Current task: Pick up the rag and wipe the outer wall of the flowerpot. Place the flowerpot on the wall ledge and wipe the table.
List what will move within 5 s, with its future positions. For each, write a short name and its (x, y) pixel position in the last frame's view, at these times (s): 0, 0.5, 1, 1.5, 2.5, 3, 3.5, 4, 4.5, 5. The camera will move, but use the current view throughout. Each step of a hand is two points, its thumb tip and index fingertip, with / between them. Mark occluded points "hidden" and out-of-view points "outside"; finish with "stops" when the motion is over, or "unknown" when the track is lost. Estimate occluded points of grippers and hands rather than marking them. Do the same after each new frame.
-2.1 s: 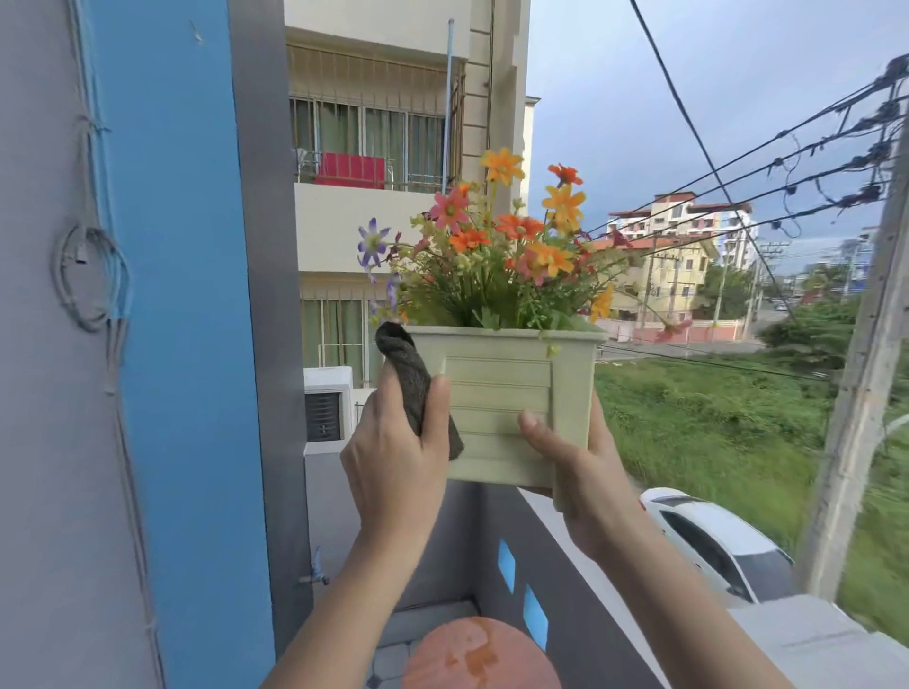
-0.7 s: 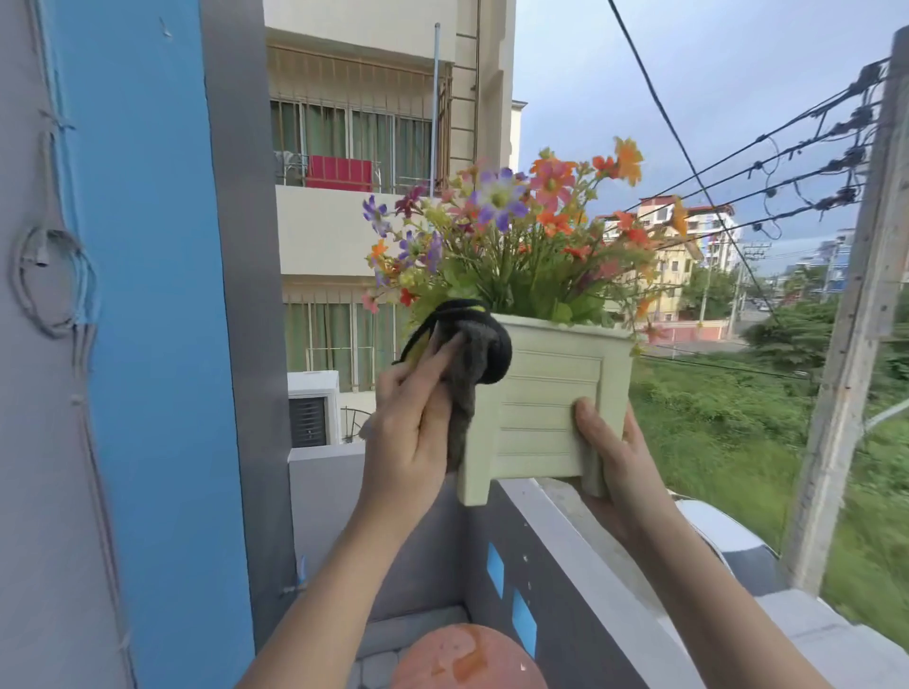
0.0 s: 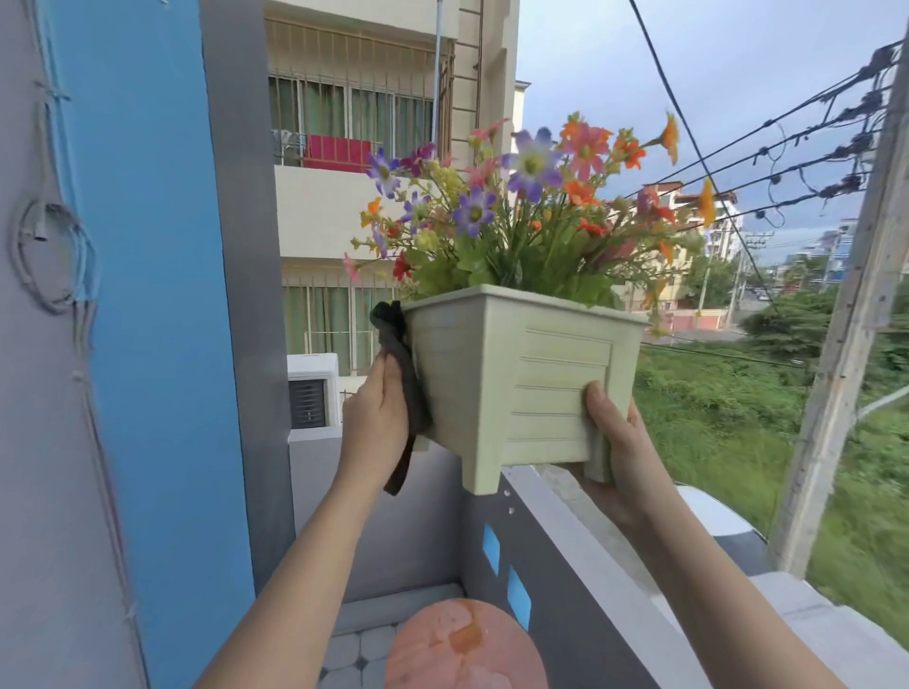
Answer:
pale green flowerpot with colorful flowers: (523, 341) (461, 342) (393, 351) (510, 374) (603, 505) (601, 514) (601, 526) (600, 529) stops
dark gray and yellow rag: (405, 386) (350, 400) (302, 415) (430, 416) (547, 543) (548, 551) (546, 568) (469, 606) (468, 679) outside
left hand: (393, 359)/(412, 367) (408, 396)/(375, 387) (341, 400)/(323, 395) (454, 430)/(445, 414) (564, 556)/(553, 552) (564, 562)/(556, 553) (558, 576)/(549, 558) (465, 574)/(450, 567) outside outside
right hand: (578, 390)/(554, 368) (552, 376)/(518, 383) (494, 379)/(469, 365) (553, 418)/(553, 403) (617, 539)/(622, 529) (618, 542)/(640, 544) (611, 562)/(614, 561) (614, 556)/(613, 565) (612, 560)/(612, 572) (614, 566)/(615, 577)

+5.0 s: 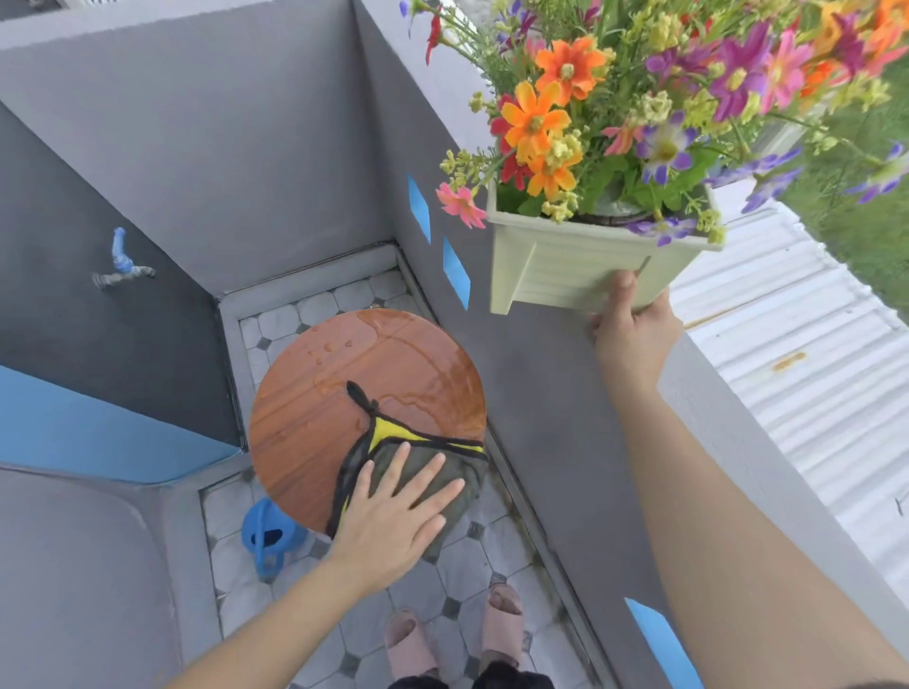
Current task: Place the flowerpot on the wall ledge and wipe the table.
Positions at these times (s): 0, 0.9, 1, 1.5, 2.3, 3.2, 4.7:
dark gray and yellow rag: (405, 469) (431, 375) (420, 357) (396, 348) (321, 360) (295, 453) (455, 399)
left hand: (439, 515)/(452, 488) (464, 379)/(463, 346) (454, 359)/(447, 327) (428, 335)/(415, 307) (354, 335)/(337, 307) (313, 427)/(279, 404) (448, 380)/(454, 361)

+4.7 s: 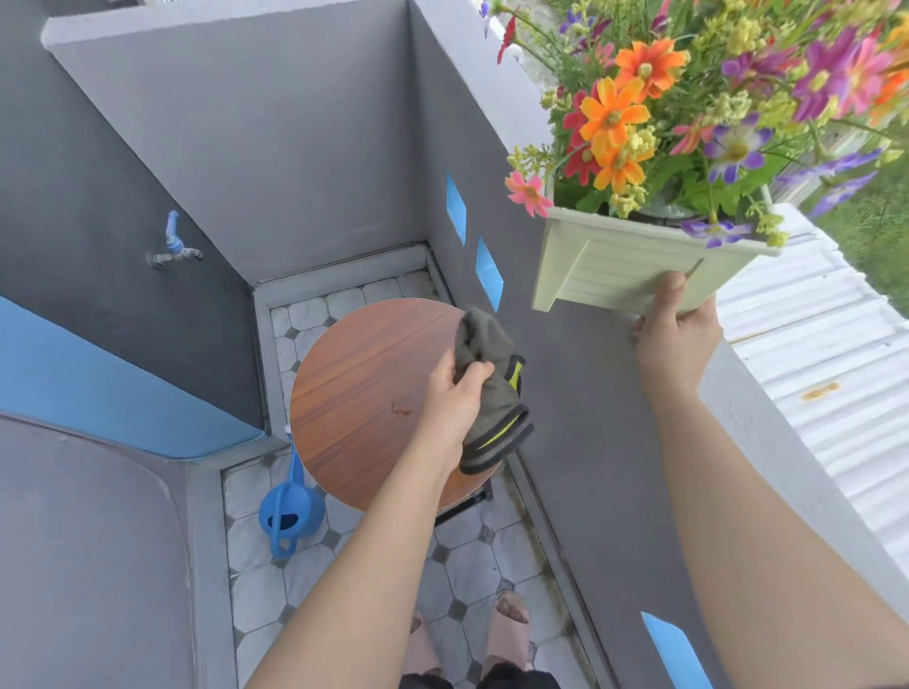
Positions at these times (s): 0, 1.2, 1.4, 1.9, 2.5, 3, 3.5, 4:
pale green flowerpot with colorful flowers: (653, 206) (655, 206) (654, 203) (654, 210) (652, 209) (651, 205) (663, 200) (601, 168)
dark gray and yellow rag: (490, 391) (471, 415) (488, 397) (344, 389) (468, 470) (450, 473) (355, 486) (281, 419)
left hand: (485, 371)/(492, 353) (507, 419)/(508, 387) (512, 397)/(520, 367) (367, 381)/(358, 352) (495, 476)/(493, 434) (439, 512)/(471, 468) (308, 499)/(339, 457) (270, 385)/(289, 410)
right hand: (672, 267)/(660, 290) (676, 265)/(663, 287) (676, 269)/(662, 287) (678, 269)/(666, 287) (677, 268)/(668, 282) (675, 270)/(669, 282) (685, 268)/(674, 279) (653, 246)/(618, 266)

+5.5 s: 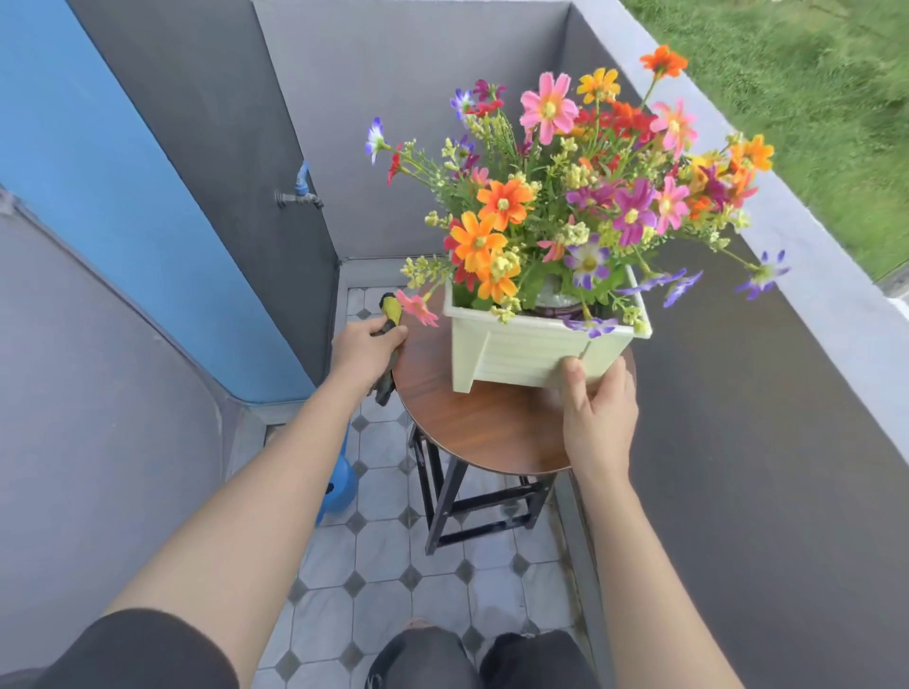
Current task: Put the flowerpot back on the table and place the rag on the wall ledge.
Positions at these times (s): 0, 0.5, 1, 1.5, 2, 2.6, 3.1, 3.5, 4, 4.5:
pale green flowerpot with colorful flowers: (551, 291) (533, 306) (546, 294) stops
dark gray and yellow rag: (386, 345) (389, 346) (325, 373) outside hidden outside outside outside outside outside
left hand: (405, 325)/(396, 349) (406, 325)/(403, 336) (326, 340)/(314, 335) outside unknown
right hand: (578, 359)/(579, 369) (544, 377)/(560, 394) (454, 478)/(472, 486) outside unknown

